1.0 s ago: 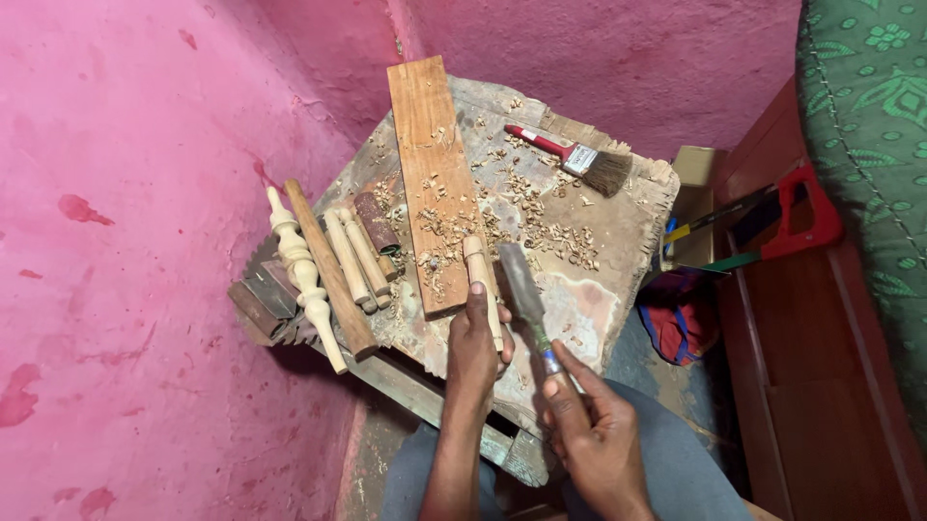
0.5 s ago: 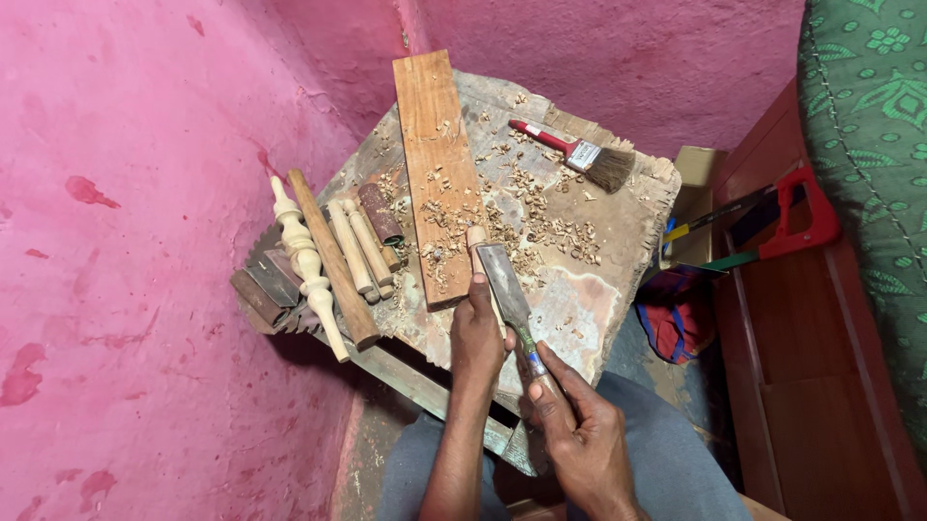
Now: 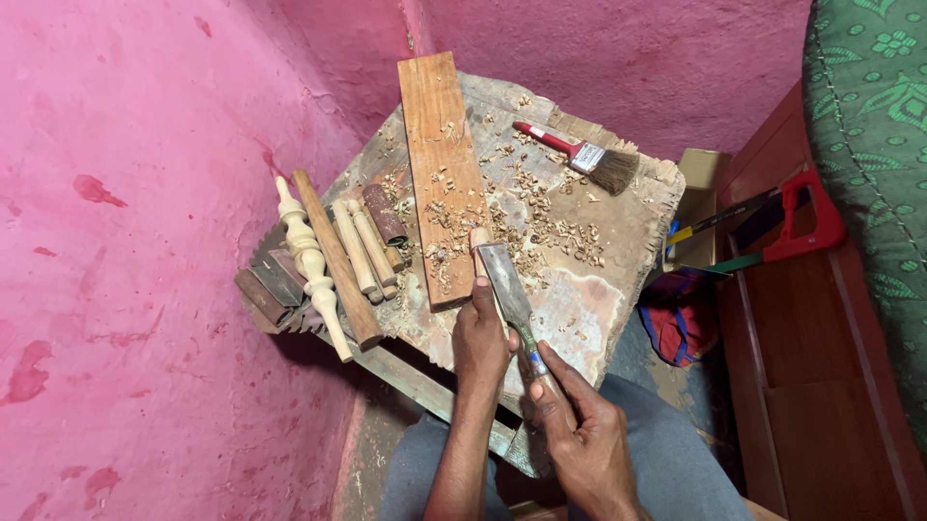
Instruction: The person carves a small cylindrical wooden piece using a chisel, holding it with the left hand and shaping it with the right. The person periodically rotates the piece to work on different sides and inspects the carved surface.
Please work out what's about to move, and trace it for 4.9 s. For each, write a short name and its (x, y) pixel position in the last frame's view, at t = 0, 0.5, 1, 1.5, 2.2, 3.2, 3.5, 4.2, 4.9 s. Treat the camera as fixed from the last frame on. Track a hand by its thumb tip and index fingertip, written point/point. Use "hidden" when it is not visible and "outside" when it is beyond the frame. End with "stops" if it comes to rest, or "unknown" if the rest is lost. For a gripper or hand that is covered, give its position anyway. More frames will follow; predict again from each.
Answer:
flat steel chisel with wooden handle: (526, 339) (526, 335) (525, 332) (525, 332) (653, 239) (532, 343) (533, 341) (529, 339) (559, 283)
right hand: (536, 385)/(544, 348) (535, 385)/(541, 347) (535, 380)/(540, 345) (538, 381)/(544, 345) (645, 300)/(665, 258) (544, 393)/(551, 354) (541, 391)/(548, 350) (540, 385)/(545, 347) (572, 347)/(578, 308)

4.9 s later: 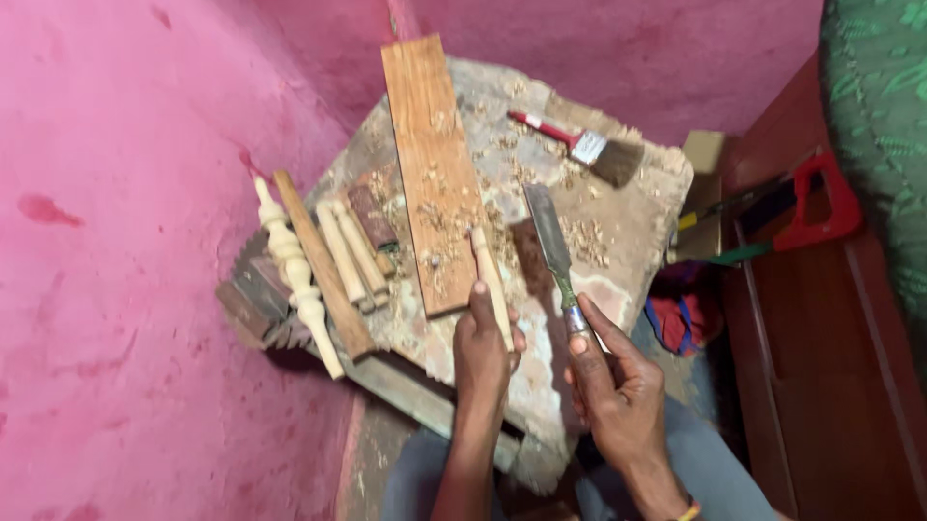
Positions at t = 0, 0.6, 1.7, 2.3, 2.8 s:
flat steel chisel with wooden handle: (563, 287) (536, 343) (534, 341) (537, 339) (683, 242)
left hand: (472, 291)/(515, 327) (475, 286)/(518, 313) (484, 283)/(518, 331) (487, 284)/(521, 335) (495, 298)/(526, 336)
right hand: (579, 354)/(585, 312) (551, 393)/(555, 354) (548, 391)/(554, 351) (556, 394)/(562, 355) (676, 296)/(699, 249)

